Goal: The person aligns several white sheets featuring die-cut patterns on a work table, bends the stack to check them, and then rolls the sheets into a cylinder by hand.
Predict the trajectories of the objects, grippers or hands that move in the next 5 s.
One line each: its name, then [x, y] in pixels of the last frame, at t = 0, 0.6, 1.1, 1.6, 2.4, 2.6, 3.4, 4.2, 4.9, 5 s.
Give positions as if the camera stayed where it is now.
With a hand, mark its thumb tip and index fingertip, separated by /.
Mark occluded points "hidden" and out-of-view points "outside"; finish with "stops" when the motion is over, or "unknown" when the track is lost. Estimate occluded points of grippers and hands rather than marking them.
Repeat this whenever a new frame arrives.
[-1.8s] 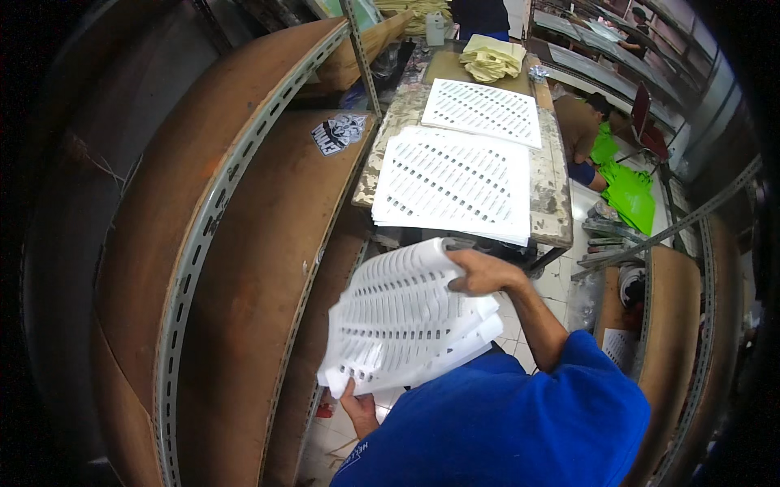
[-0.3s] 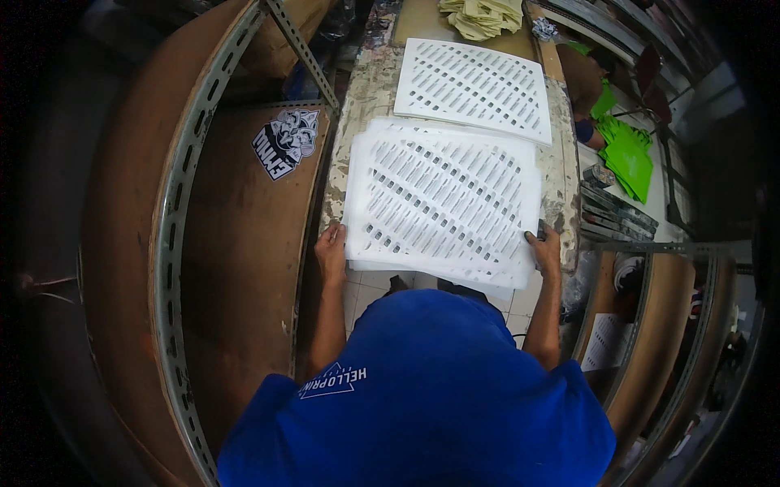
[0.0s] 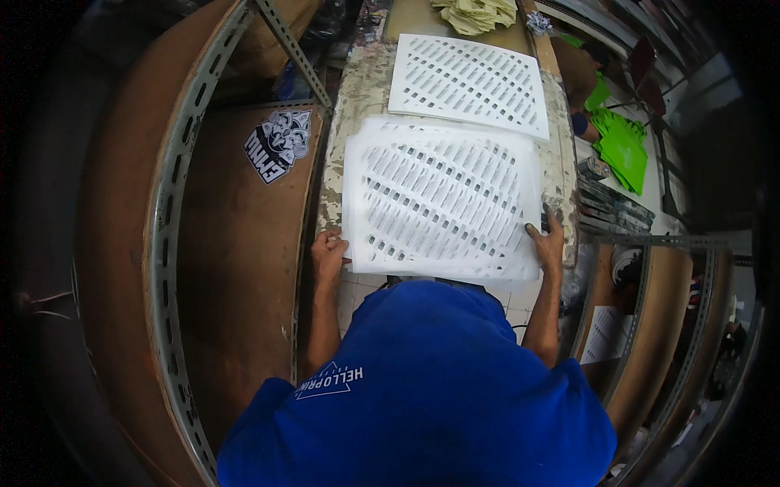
stack of white patterned sheets: [439, 203] [435, 203] [436, 207] [438, 207] [439, 206] [441, 207] [439, 206] [448, 195] [456, 182] [463, 163]
left hand: [346, 238]/[343, 234] [351, 240]/[335, 238] [342, 249]/[353, 248] [348, 226]/[354, 228] [360, 200]/[358, 189] [355, 201]/[354, 186] [364, 194]/[363, 186] [371, 183]/[372, 176] [376, 177]/[375, 171] [364, 175]/[362, 167]
right hand: [529, 227]/[545, 208] [521, 232]/[543, 219] [532, 262]/[527, 269] [536, 244]/[529, 249] [518, 216]/[520, 205] [522, 215]/[524, 204] [516, 206]/[518, 195] [524, 201]/[523, 187] [535, 201]/[532, 194] [548, 203]/[546, 194]

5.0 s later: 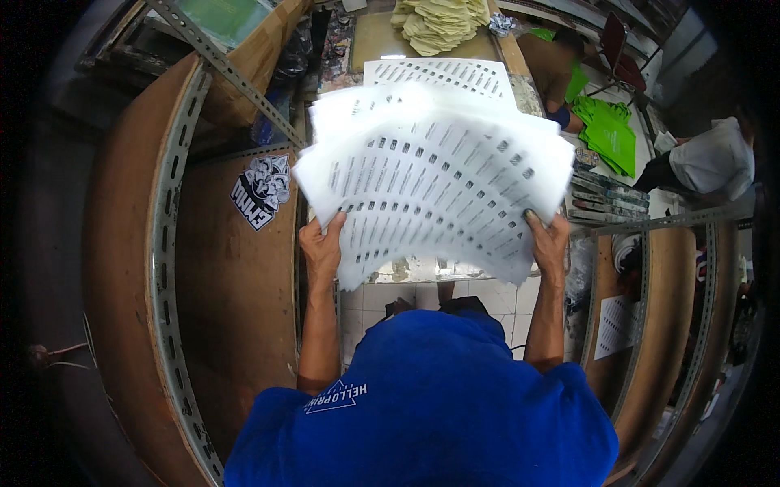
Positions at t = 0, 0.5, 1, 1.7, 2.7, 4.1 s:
stack of white patterned sheets: [434, 189] [434, 171] [431, 160] [429, 169] [430, 218] [427, 223]
left hand: [341, 215]/[339, 207] [329, 218]/[307, 199] [326, 193]/[313, 181] [329, 199]/[315, 185] [359, 200]/[348, 189] [392, 229]/[386, 220]
right hand: [526, 214]/[524, 205] [528, 214]/[549, 196] [525, 201]/[537, 186] [525, 207]/[533, 193] [502, 201]/[513, 187] [460, 231]/[468, 205]

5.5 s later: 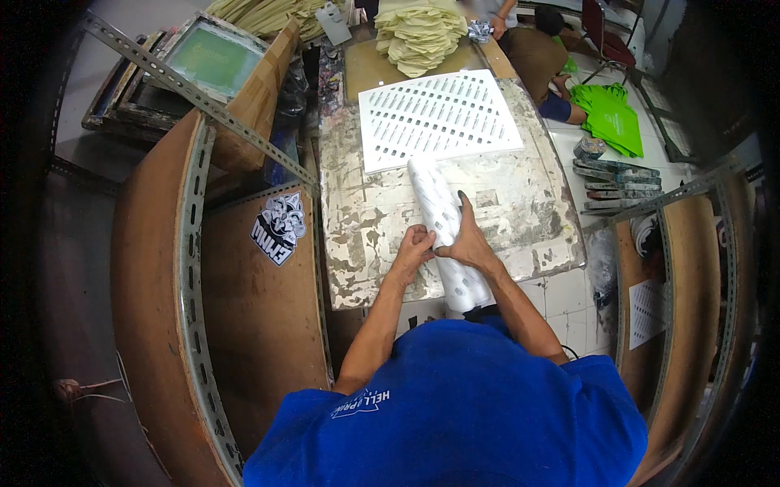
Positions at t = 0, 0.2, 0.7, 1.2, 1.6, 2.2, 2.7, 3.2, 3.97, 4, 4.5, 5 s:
stack of white patterned sheets: [446, 231] [421, 218] [414, 208] [439, 204] [440, 206] [437, 199] [439, 210] stops
left hand: [433, 234]/[429, 229] [426, 236]/[413, 208] [423, 260]/[389, 193] [479, 225]/[451, 144] [479, 223]/[453, 143] [472, 209]/[447, 130] [467, 204]/[433, 114] [442, 189]/[403, 115] [446, 195]/[433, 128] [448, 193]/[434, 127] [414, 176]/[403, 128] [395, 171]/[381, 142]
right hand: [437, 251]/[466, 194] [437, 252]/[457, 187] [423, 259]/[462, 185] [423, 267]/[456, 188] [430, 268]/[460, 191] [436, 264]/[462, 193] [438, 260]/[463, 193] [442, 257]/[475, 193] [442, 262]/[483, 200] [443, 263]/[484, 201] [443, 256]/[489, 196] [445, 257]/[496, 195]

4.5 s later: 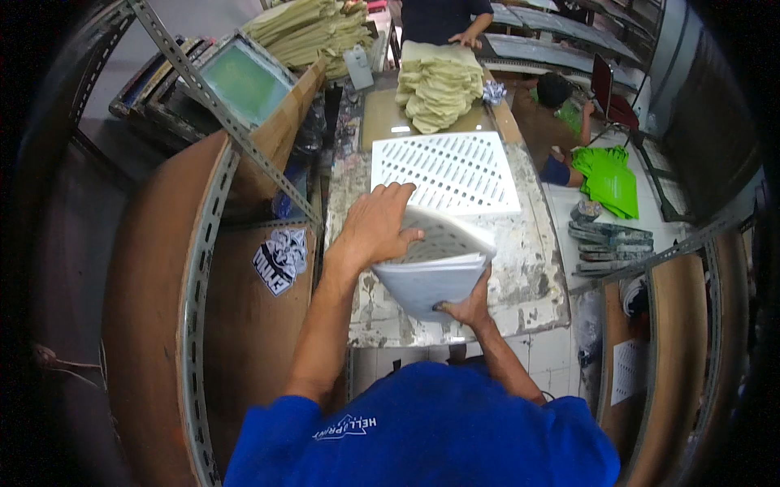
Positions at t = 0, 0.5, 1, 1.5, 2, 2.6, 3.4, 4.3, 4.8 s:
stack of white patterned sheets: [434, 262] [432, 263] [429, 258] [406, 254] [416, 272] [446, 292] stops
left hand: [415, 233]/[411, 187] [398, 226]/[389, 197] [380, 224]/[381, 207] [370, 229]/[373, 211] [382, 222]/[379, 195] [375, 356]/[375, 360] [381, 341]/[379, 338] [388, 301]/[382, 298] [376, 295]/[377, 290]
right hand: [432, 308]/[481, 256] [434, 309]/[488, 255] [459, 284]/[497, 242] [474, 227]/[472, 214] [496, 203]/[490, 194] [521, 248]/[519, 244] [525, 272]/[527, 264] [506, 272]/[513, 261] [522, 263]/[520, 263]

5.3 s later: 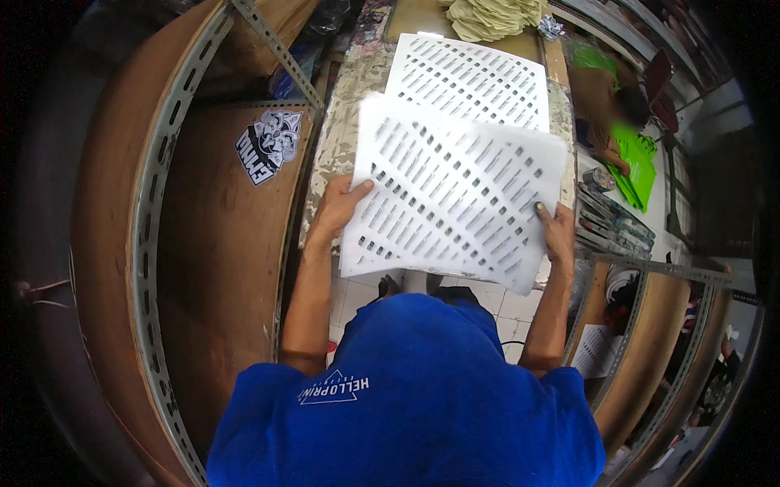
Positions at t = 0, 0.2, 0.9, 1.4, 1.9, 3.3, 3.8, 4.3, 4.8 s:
stack of white patterned sheets: [453, 195] [459, 148] [456, 132] [455, 140] [456, 140] [451, 148] [450, 146] [448, 148] [445, 154]
left hand: [370, 185]/[378, 183] [350, 178]/[357, 173] [358, 145]/[351, 127] [356, 143]/[343, 127] [354, 144]/[342, 128] [352, 149]/[340, 134] [356, 157]/[341, 137] stops
right hand: [537, 206]/[533, 200] [557, 213]/[556, 204] [549, 189]/[554, 180] [551, 195]/[558, 186] [556, 201]/[562, 192] [556, 204]/[564, 193] [553, 209]/[563, 197] [552, 215]/[565, 203] [549, 216]/[563, 202]

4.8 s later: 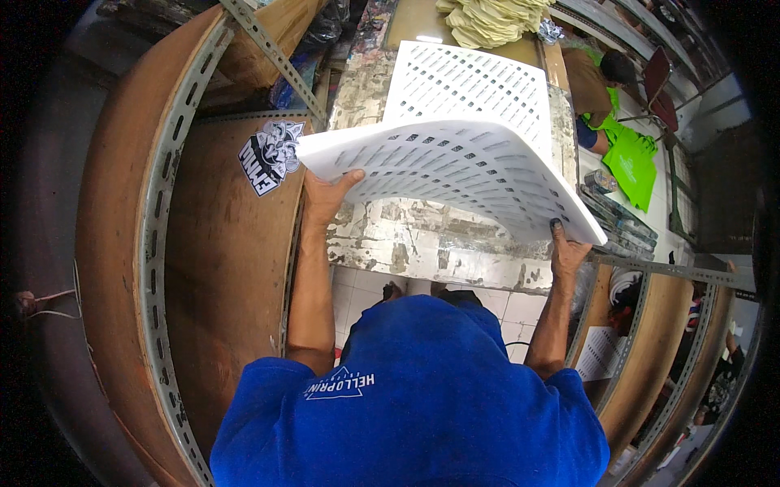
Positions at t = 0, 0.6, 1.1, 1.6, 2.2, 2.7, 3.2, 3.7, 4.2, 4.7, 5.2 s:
stack of white patterned sheets: [451, 164] [442, 199] [438, 217] [437, 225] [435, 223] [434, 223] [434, 226] [431, 226] [431, 226] [440, 223] [442, 223]
left hand: [361, 168]/[348, 151] [381, 142]/[369, 137] [414, 270]/[407, 284] [440, 276]/[441, 271] [406, 263]/[390, 262] [409, 268]/[386, 264] [408, 268]/[397, 266] [402, 269]/[397, 267] [404, 269]/[400, 269] [402, 270]/[401, 269] [401, 272]/[395, 263]
right hand: [553, 222]/[567, 208] [524, 208]/[527, 201] [521, 221]/[520, 217] [514, 237]/[515, 226] [508, 196]/[505, 191] [498, 213]/[491, 193] [503, 210]/[501, 187] [501, 208]/[499, 190] [501, 208]/[499, 194] [518, 189]/[516, 178] [527, 191]/[524, 182]

